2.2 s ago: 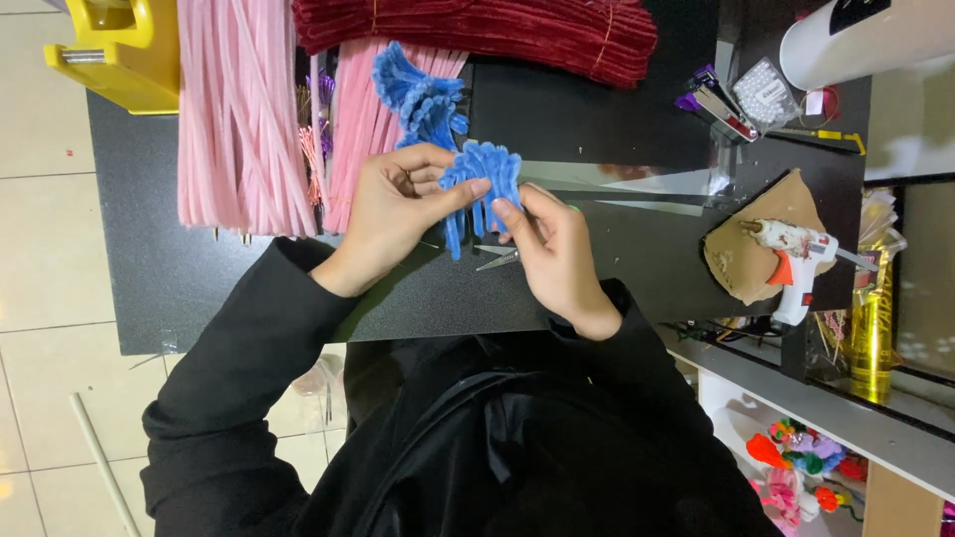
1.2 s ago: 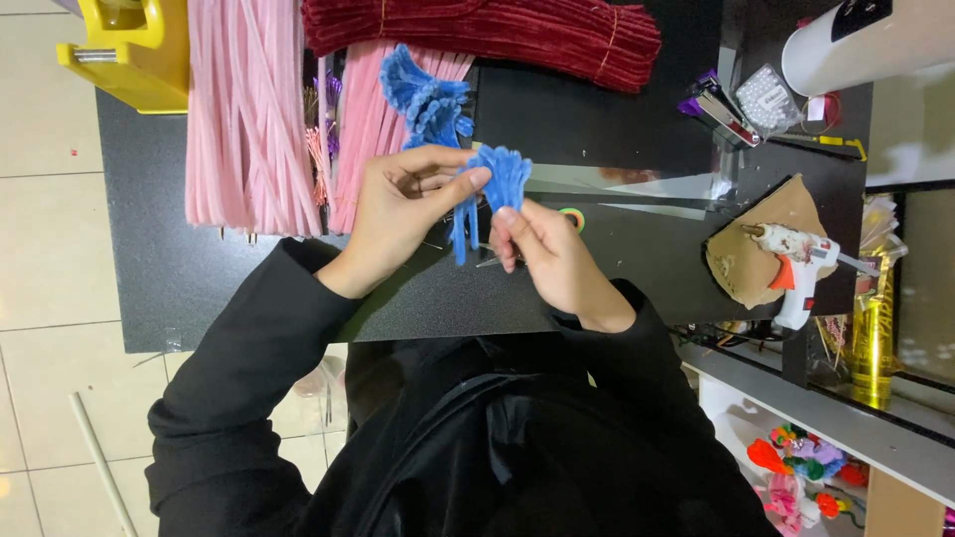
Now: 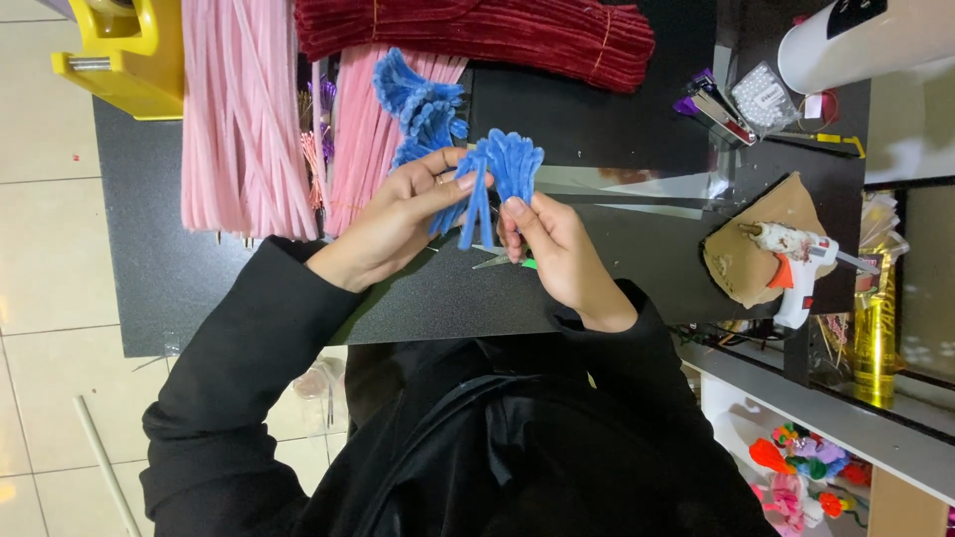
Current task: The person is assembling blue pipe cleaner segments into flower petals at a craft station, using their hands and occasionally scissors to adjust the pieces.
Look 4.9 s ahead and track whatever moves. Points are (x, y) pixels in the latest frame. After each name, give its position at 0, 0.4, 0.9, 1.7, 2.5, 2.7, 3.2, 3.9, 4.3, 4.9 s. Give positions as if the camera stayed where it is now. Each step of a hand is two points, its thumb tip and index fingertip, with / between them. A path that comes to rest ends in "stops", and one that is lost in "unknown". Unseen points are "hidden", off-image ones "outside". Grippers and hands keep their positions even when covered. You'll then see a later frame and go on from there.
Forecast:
left hand: (469, 176)/(488, 162) (468, 184)/(490, 164) (464, 181)/(486, 156) (485, 194)/(481, 158) (484, 181)/(473, 152) (482, 181)/(469, 154) (471, 167)/(474, 150) (484, 190)/(480, 160) (478, 186)/(468, 161) (474, 193)/(468, 155)
right hand: (515, 200)/(507, 235) (508, 203)/(501, 239) (512, 199)/(501, 235) (509, 201)/(499, 235) (506, 195)/(475, 209) (491, 204)/(470, 222) (508, 205)/(501, 231) (514, 205)/(509, 235) (510, 193)/(496, 223) (493, 201)/(480, 220)

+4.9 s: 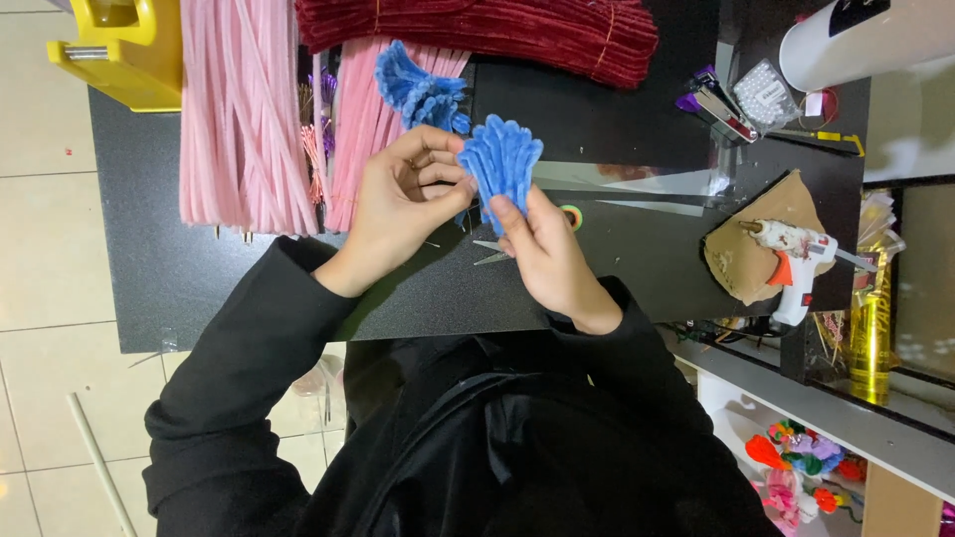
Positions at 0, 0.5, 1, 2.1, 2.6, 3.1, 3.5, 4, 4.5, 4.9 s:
left hand: (477, 187)/(472, 149) (474, 163)/(470, 151) (468, 163)/(468, 155) (478, 165)/(474, 143) (472, 161)/(472, 156) (479, 172)/(467, 153) (476, 177)/(460, 161) (474, 181)/(459, 173) (476, 171)/(461, 166) (481, 178)/(471, 151)
right hand: (497, 195)/(483, 215) (514, 190)/(512, 222) (521, 178)/(516, 216) (517, 189)/(514, 223) (523, 180)/(507, 209) (510, 182)/(494, 215) (506, 189)/(486, 220) (505, 190)/(494, 232) (487, 198)/(488, 233) (507, 184)/(498, 228)

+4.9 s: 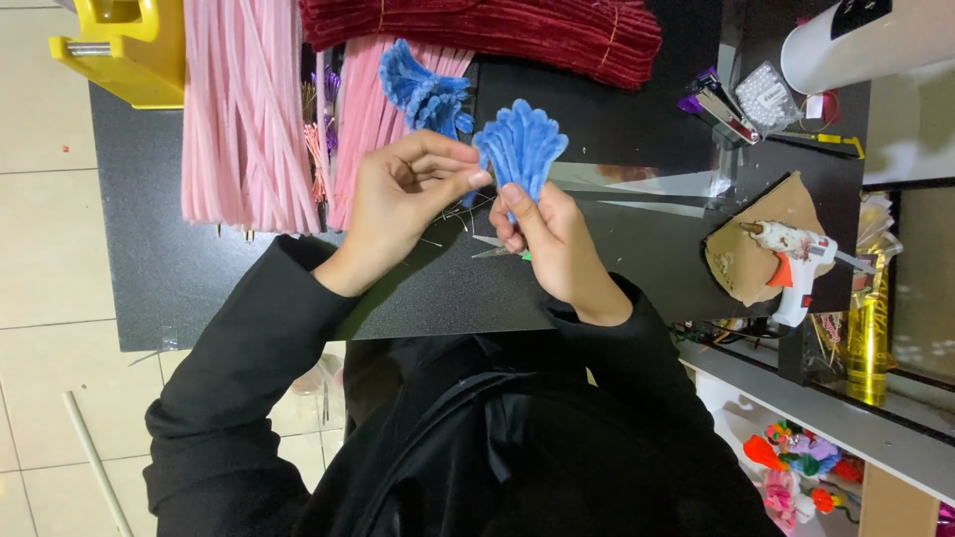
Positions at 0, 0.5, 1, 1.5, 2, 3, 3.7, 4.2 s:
blue pipe cleaner petal: (519, 151) (510, 153) (514, 159) (477, 177) (492, 193) (486, 185) (479, 191) (477, 206)
left hand: (486, 176)/(476, 149) (492, 183)/(478, 165) (494, 192)/(510, 140) (485, 183)/(504, 215) (490, 216)/(519, 253) (489, 178)/(500, 220) (502, 189)/(509, 221) (509, 216)/(513, 231)
right hand: (511, 182)/(501, 226) (506, 180)/(489, 205) (507, 201)/(494, 233) (473, 228)/(478, 265) (487, 241)/(483, 274) (471, 223)/(450, 243) (474, 227)/(465, 268) (476, 235)/(454, 255)

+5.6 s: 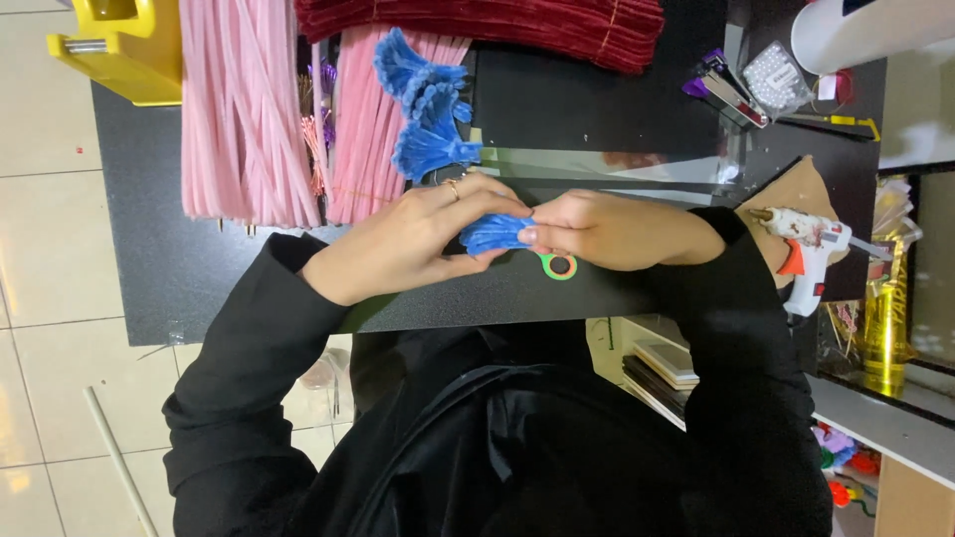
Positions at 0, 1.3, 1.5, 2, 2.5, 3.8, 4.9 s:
blue pipe cleaner petal: (497, 234) (489, 254) (488, 219) (471, 242) (466, 216) (478, 201) (490, 261)
left hand: (501, 260)/(528, 215) (496, 248)/(487, 276) (486, 215)/(481, 250) (504, 226)/(483, 266) (485, 200)/(479, 245) (483, 190)/(480, 239) (476, 268)/(457, 292)
right hand: (518, 235)/(563, 254) (526, 237)/(530, 259) (508, 196)/(494, 207) (500, 207)/(486, 210) (528, 155)/(519, 136) (520, 186)/(518, 190) (498, 242)/(508, 259)

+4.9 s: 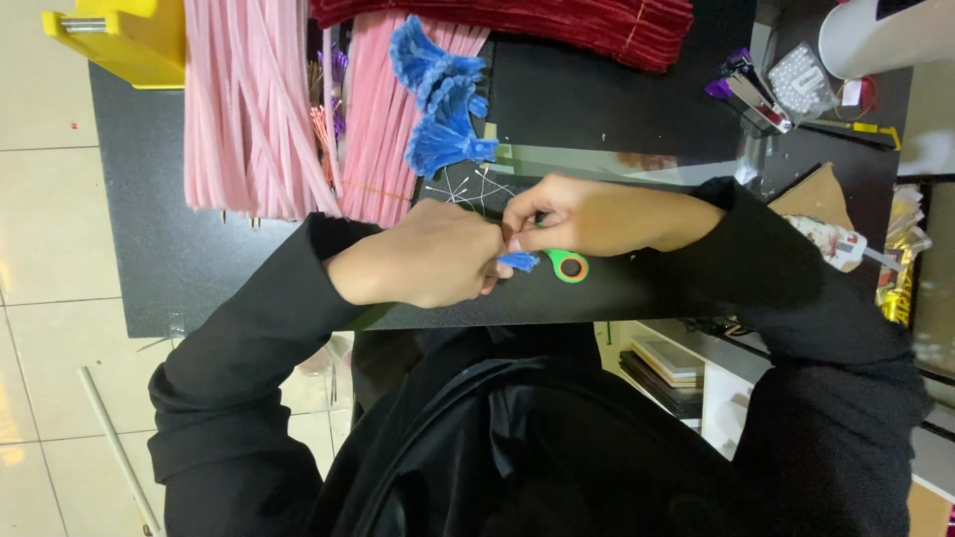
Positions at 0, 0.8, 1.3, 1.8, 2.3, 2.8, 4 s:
blue pipe cleaner petal: (504, 261) (477, 262) (475, 262) (459, 267) (456, 278) (470, 257) (499, 238)
left hand: (490, 269)/(469, 292) (505, 235)/(493, 285) (497, 231)/(484, 278) (496, 241)/(486, 287) (500, 255)/(487, 298) (496, 231)/(484, 277) (486, 247)/(469, 258)
right hand: (514, 243)/(523, 260) (510, 234)/(506, 238) (511, 222)/(508, 232) (514, 250)/(499, 248) (520, 284)/(503, 269) (542, 241)/(516, 232) (499, 226)/(500, 228)

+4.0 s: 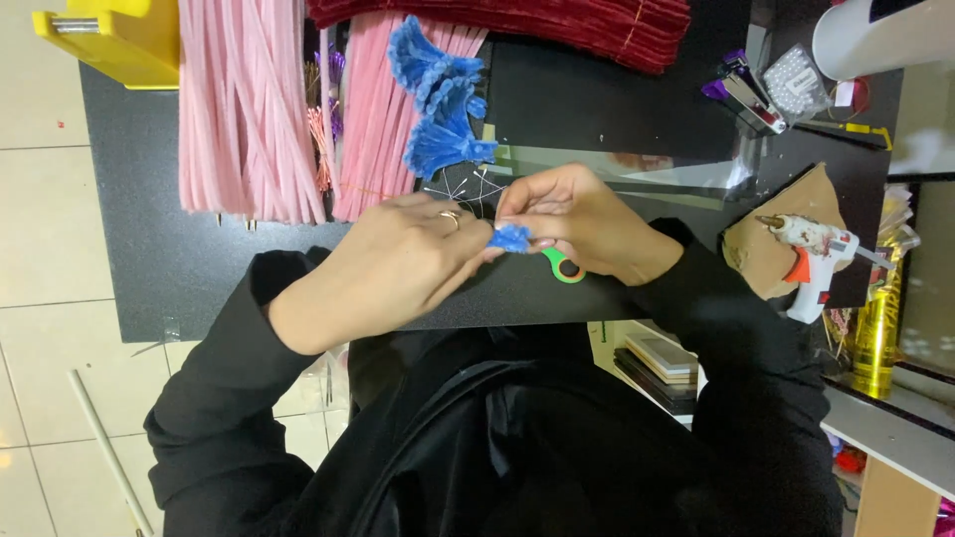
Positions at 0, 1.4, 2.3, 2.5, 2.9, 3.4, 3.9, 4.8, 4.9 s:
blue pipe cleaner petal: (500, 239) (465, 272) (479, 243) (498, 133) (503, 112) (484, 144) (482, 149) (476, 163) (496, 146)
left hand: (488, 247)/(470, 258) (483, 265)/(478, 303) (465, 255)/(454, 264) (469, 223)/(452, 38) (515, 149)/(512, 133) (530, 170)/(520, 150) (531, 172)/(522, 160) (515, 196)/(517, 168) (529, 212)/(528, 131)
right hand: (500, 226)/(501, 228) (493, 259)/(492, 258) (488, 258)/(483, 248) (527, 177)/(539, 176) (529, 157)/(527, 155) (525, 170)/(528, 148) (530, 177)/(529, 170) (516, 193)/(513, 219) (526, 176)/(519, 207)

